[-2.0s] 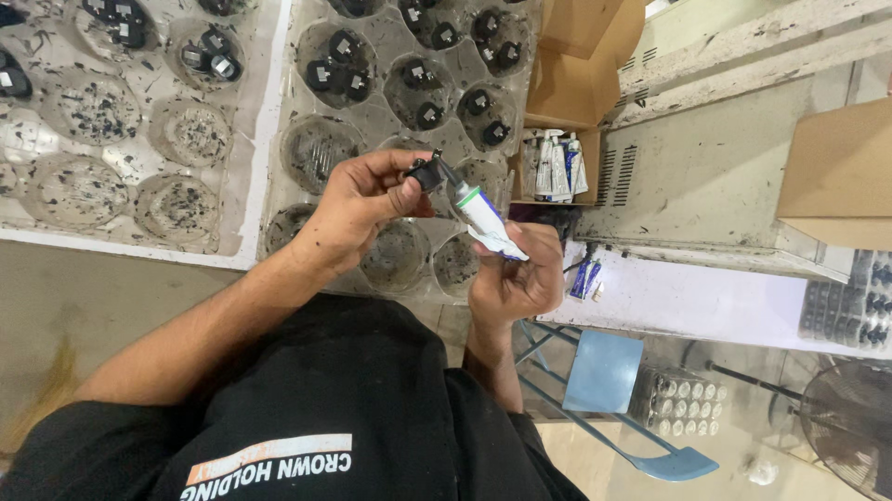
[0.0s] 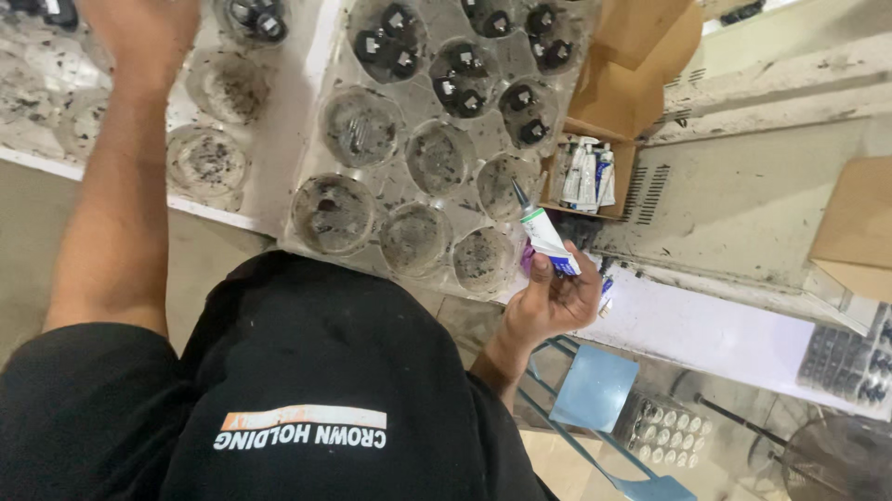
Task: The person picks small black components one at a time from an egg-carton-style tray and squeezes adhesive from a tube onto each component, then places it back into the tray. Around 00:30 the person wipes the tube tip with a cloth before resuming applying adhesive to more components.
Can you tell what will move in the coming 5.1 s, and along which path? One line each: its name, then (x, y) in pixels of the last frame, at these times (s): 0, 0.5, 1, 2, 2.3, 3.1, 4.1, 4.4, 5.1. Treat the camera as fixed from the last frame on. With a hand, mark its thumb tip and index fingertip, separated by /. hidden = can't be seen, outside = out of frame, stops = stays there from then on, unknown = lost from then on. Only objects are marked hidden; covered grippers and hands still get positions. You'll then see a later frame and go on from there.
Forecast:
white and blue adhesive tube: (545, 237) (507, 215) (498, 207) (454, 184) (458, 182) (480, 180) (476, 196) (505, 204) (522, 227)
small black component: hidden hidden (19, 2) (394, 100) (403, 104) (417, 118) (416, 141) (377, 71) (349, 107)
right hand: (547, 255)/(572, 249) (509, 236)/(534, 229) (500, 229)/(523, 218) (465, 204)/(481, 192) (458, 196)/(485, 195) (475, 195)/(505, 192) (481, 210)/(501, 202) (499, 221)/(531, 215) (519, 243)/(547, 237)

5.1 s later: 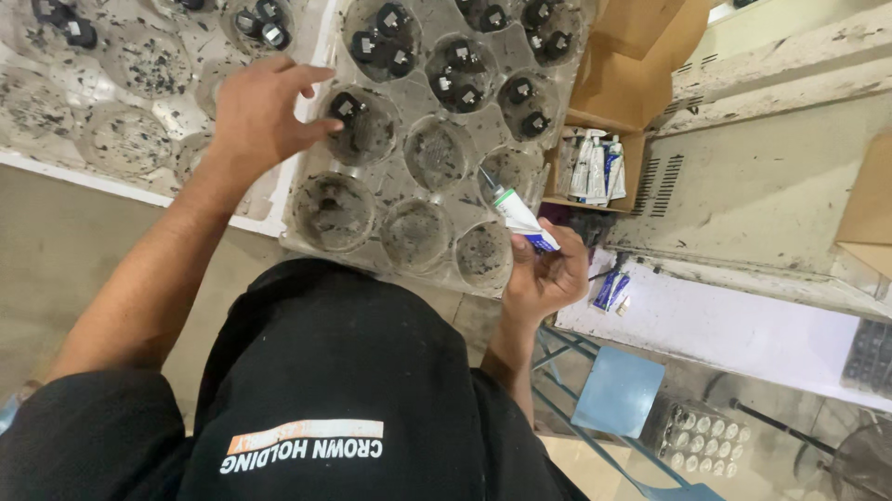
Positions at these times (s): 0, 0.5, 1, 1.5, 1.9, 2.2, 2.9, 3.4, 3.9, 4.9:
white and blue adhesive tube: (520, 217) (452, 211) (395, 177) (396, 126) (391, 130) (376, 136) (373, 150) (381, 158) (413, 156) (407, 162)
small black component: (50, 10) (49, 9) outside (249, 18) (316, 40) (317, 56) (323, 74) (337, 86) (347, 99) (344, 116)
left hand: (330, 127)/(327, 79) (56, 37)/outside (43, 4)/outside (271, 50)/outside (326, 72)/(323, 5) (326, 89)/(321, 26) (331, 112)/(331, 50) (342, 118)/(347, 62) (340, 114)/(354, 81) (325, 122)/(358, 110)
right hand: (517, 234)/(546, 226) (451, 228)/(477, 223) (398, 198)/(425, 187) (404, 151)/(427, 131) (405, 148)/(416, 138) (387, 155)/(399, 147) (388, 162)/(397, 158) (386, 169)/(405, 170) (409, 173)/(437, 167) (413, 178)/(434, 172)

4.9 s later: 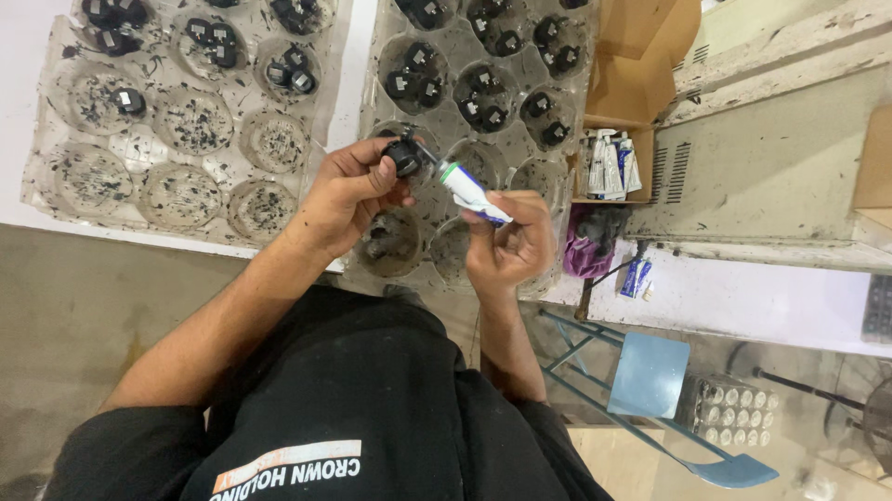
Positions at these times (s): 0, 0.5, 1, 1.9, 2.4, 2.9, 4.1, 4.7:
white and blue adhesive tube: (468, 191) (520, 209) (509, 210) (472, 217) (484, 196) (483, 215) (455, 185) (459, 183)
small black component: (403, 156) (411, 168) stops
small black component: (128, 100) (128, 100) (128, 100) (122, 102) (227, 95) (400, 155) (410, 130) (410, 134)
left hand: (389, 164)/(411, 148) (402, 179)/(413, 156) (341, 124)/(341, 104) (165, 102)/(146, 86) (252, 97)/(239, 77) (409, 182)/(408, 132) (412, 154)/(419, 110) (410, 150)/(415, 113)
right hand: (473, 203)/(496, 197) (516, 227)/(545, 219) (509, 228)/(532, 221) (471, 234)/(497, 222) (505, 215)/(504, 206) (480, 231)/(509, 217) (457, 196)/(474, 193) (458, 195)/(481, 190)

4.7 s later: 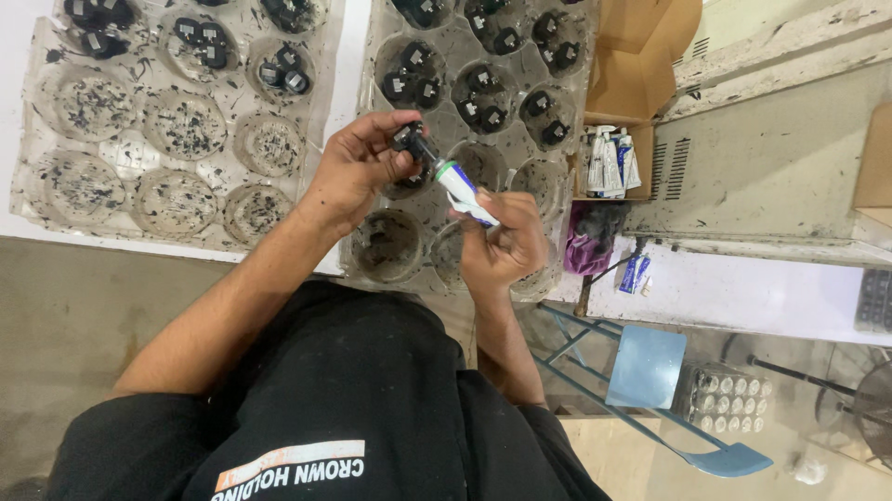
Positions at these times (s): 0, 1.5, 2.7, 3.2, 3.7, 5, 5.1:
white and blue adhesive tube: (461, 191) (527, 196) (525, 229) (527, 242) (504, 216) (521, 196) (522, 195)
small black component: (410, 139) (383, 176) stops
small black component: (100, 45) hidden hidden (74, 33) (415, 156) (462, 150) (462, 149)
left hand: (409, 155)/(414, 117) (392, 190)/(367, 167) unknown
right hand: (460, 202)/(484, 198) (518, 212)/(549, 206) (521, 240)/(547, 240) (524, 255)/(551, 251) (502, 232)/(532, 223) (527, 205)/(548, 203) (526, 205)/(548, 203)

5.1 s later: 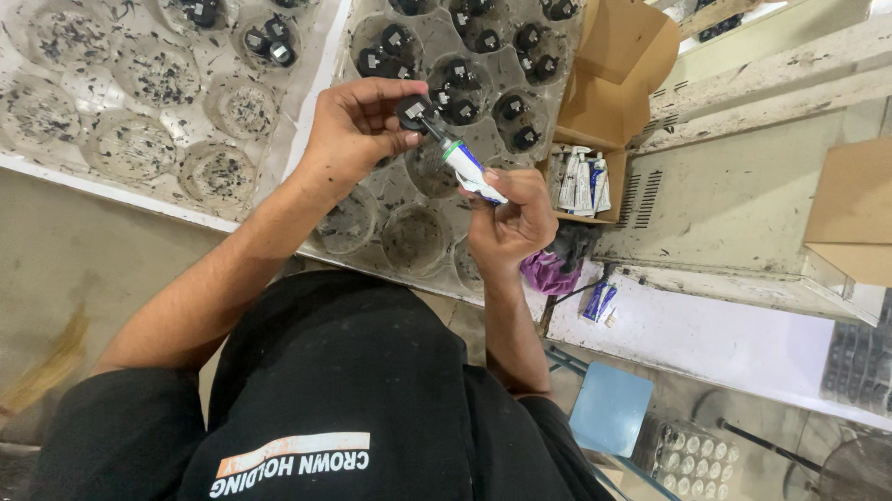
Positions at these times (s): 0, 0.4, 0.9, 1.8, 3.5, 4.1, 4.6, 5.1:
white and blue adhesive tube: (468, 168) (469, 169) (465, 160) (471, 175) (458, 185) (436, 179) (448, 158) (457, 183)
small black component: (413, 111) (415, 109) (416, 113) (418, 137) (322, 192) stops
small black component: hidden hidden hidden hidden hidden hidden outside (376, 104)
left hand: (418, 140)/(426, 91) (418, 138)/(423, 90) (412, 129)/(418, 95) (410, 140)/(430, 133) unknown
right hand: (474, 182)/(492, 177) (471, 181)/(489, 178) (467, 174)/(487, 167) (470, 185)/(493, 182) (455, 197)/(480, 198) (433, 190)/(456, 192) (451, 177)/(466, 171) (448, 198)/(478, 187)

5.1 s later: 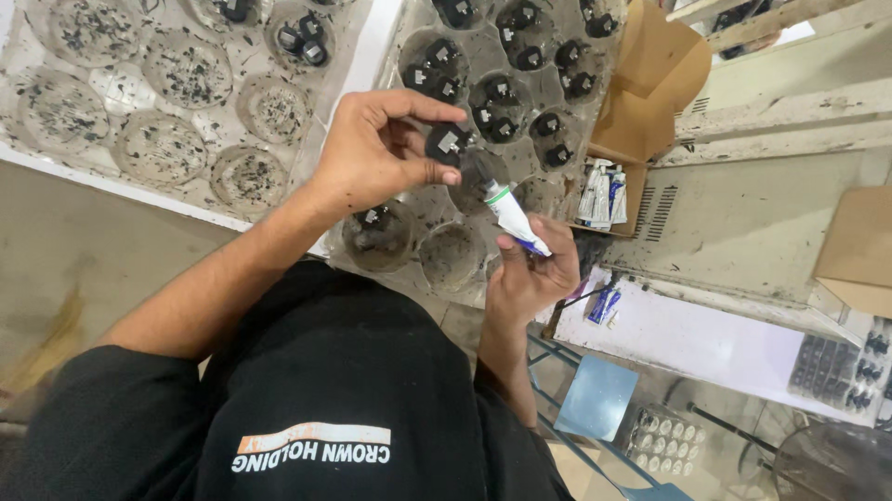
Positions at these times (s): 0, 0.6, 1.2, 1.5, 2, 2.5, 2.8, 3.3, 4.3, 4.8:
white and blue adhesive tube: (513, 218) (530, 257) (527, 267) (528, 264) (534, 264) (543, 263) (553, 247) (540, 255) (506, 270) (500, 275)
small black component: (446, 143) (483, 186) (480, 192) (479, 190) (487, 213) (491, 210) (466, 173) (392, 222) (385, 250) (385, 250)
left hand: (450, 171)/(456, 118) (466, 197)/(497, 167) (475, 213)/(494, 175) (479, 215)/(493, 171) (478, 228)/(496, 203) (482, 218)/(504, 201) (460, 192)/(465, 160) (381, 236)/(393, 206) unknown
right hand: (502, 232)/(535, 224) (527, 262)/(552, 268) (531, 273)/(548, 280) (523, 269)/(552, 278) (532, 268)/(557, 280) (533, 266)/(564, 277) (540, 256)/(575, 258) (532, 264)/(560, 268) (498, 278)/(525, 287) (492, 282)/(520, 290)

